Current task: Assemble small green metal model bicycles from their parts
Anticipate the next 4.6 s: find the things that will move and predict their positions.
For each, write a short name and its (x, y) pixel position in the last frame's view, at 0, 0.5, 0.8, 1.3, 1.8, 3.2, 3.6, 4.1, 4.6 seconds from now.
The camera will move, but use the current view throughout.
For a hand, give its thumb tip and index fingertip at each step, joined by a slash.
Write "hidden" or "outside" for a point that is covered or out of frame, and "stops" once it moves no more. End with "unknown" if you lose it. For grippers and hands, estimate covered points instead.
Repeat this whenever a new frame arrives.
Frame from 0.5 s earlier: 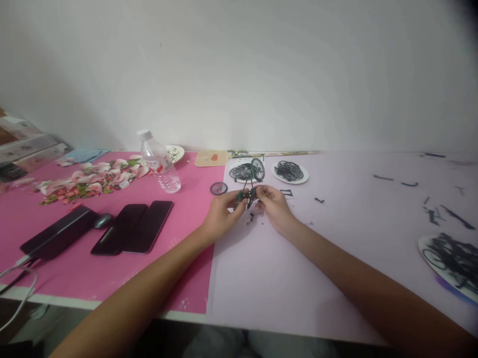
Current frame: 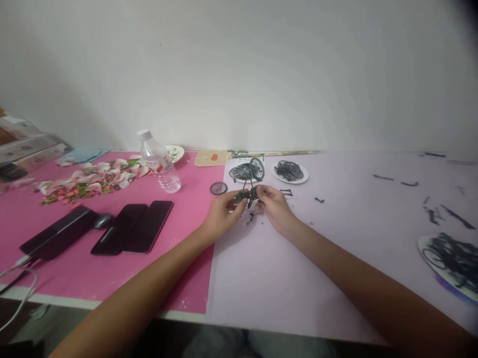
right hand: (256, 186)/(254, 190) (255, 187)/(253, 189) (255, 187)/(253, 189) (255, 187)/(253, 189) (256, 185)/(252, 187) (248, 201)/(248, 202) stops

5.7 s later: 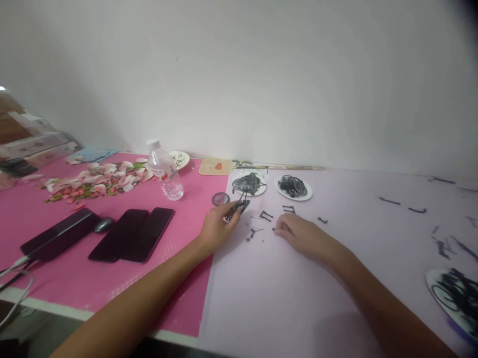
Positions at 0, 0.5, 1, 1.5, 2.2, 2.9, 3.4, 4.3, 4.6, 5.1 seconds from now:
green metal model bicycle: (242, 201) (244, 202) (249, 205) (252, 207) (251, 208) (254, 208) stops
small dark-handled screwdriver: (276, 230) (267, 227) (263, 222) (261, 222) (262, 222) (266, 223) stops
left hand: (240, 209)/(243, 204) (242, 212)/(245, 207) (245, 217)/(249, 211) (247, 220)/(252, 216) (248, 222)/(251, 215) (251, 221)/(254, 215) (251, 221)/(254, 216) (252, 222)/(253, 218) stops
right hand: (277, 229)/(282, 232) (271, 224)/(265, 225) (269, 226)/(267, 226) (266, 226)/(263, 223) (266, 226)/(262, 221) (269, 226)/(265, 223) (269, 225)/(265, 223) (267, 226)/(264, 226) (267, 226)/(266, 227) (269, 225)/(268, 228)

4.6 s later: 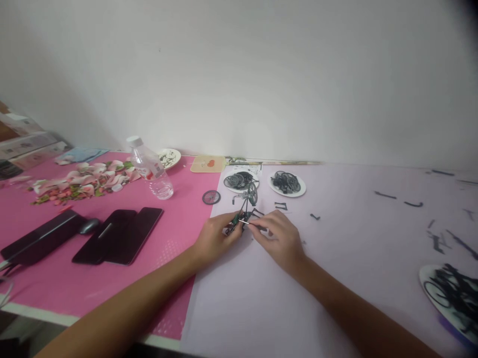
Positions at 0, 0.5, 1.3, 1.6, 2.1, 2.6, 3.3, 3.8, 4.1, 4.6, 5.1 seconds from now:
green metal model bicycle: (244, 208) (244, 208) (244, 208) (245, 208) (245, 209) (247, 210) (248, 208) (256, 202) (257, 199) (253, 201) (243, 198)
small dark-handled screwdriver: (255, 226) (255, 225) (255, 226) (256, 226) (256, 226) (257, 228) (257, 225) (263, 219) stops
left hand: (240, 224)/(244, 219) (240, 222)/(243, 219) (241, 223)/(243, 219) (241, 223)/(244, 219) (242, 225)/(245, 219) (244, 228)/(248, 218) (242, 226)/(247, 215) (252, 218)/(255, 213) (254, 214)/(258, 209) (250, 215)/(256, 211) (240, 203)/(242, 199)
right hand: (254, 225)/(252, 226) (256, 224)/(254, 227) (256, 225)/(254, 227) (256, 225)/(254, 227) (256, 224)/(258, 231) (255, 231)/(260, 235) (256, 224)/(260, 235) (261, 220)/(267, 216) (263, 219)/(269, 205) (261, 218)/(265, 220) (260, 217)/(263, 221)

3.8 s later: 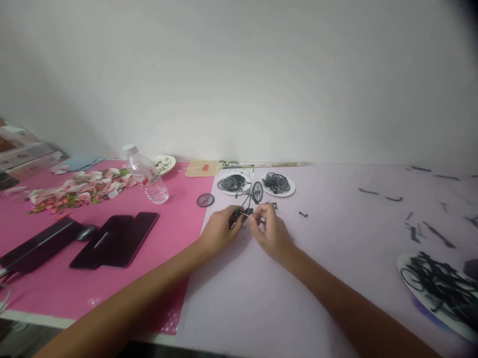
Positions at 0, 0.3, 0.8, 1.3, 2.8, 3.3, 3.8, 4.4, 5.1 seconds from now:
green metal model bicycle: (246, 202) (247, 199) (243, 201) (234, 199) (229, 198) (236, 196) (248, 203) (250, 204) (251, 205)
left hand: (243, 217)/(246, 213) (245, 213)/(249, 209) (241, 214)/(246, 211) (231, 203)/(234, 200) (226, 202)/(228, 198) (232, 203)/(235, 199) (240, 213)/(245, 206) stops
right hand: (251, 218)/(257, 215) (253, 217)/(257, 204) (251, 217)/(255, 218) (251, 216)/(254, 220) unknown

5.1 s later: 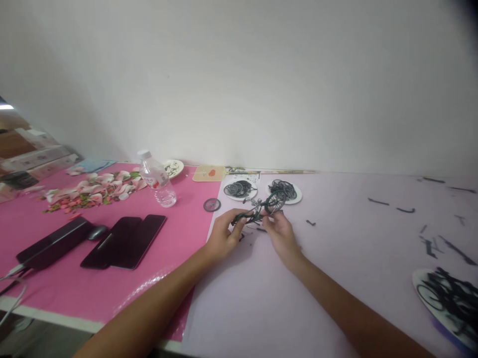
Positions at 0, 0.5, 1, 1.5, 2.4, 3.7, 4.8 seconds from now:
green metal model bicycle: (258, 212) (260, 212) (258, 212) (258, 211) (256, 205) (247, 203) (248, 203)

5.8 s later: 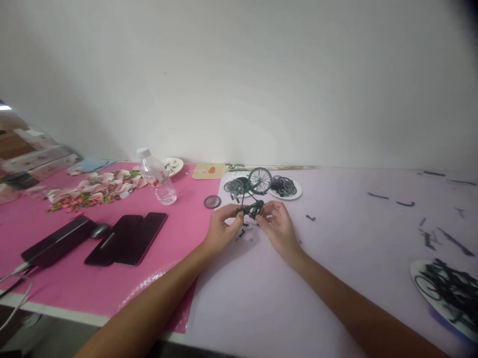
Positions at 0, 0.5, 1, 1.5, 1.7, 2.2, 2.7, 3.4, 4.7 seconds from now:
green metal model bicycle: (251, 197) (258, 205) (258, 204) (254, 198) (249, 196) (247, 197) (242, 190) stops
left hand: (246, 212)/(251, 209) (248, 221)/(254, 212) (250, 219)/(256, 213) (248, 212)/(251, 207) (246, 207)/(249, 205) (243, 206)/(249, 206) (239, 201)/(242, 199) stops
right hand: (257, 215)/(266, 208) (258, 214)/(261, 213) (259, 214)/(262, 211) (262, 210)/(261, 211) (261, 210)/(259, 214) (259, 212)/(259, 217) (283, 192)/(278, 198) (297, 246)/(297, 245) (265, 223)/(267, 229)

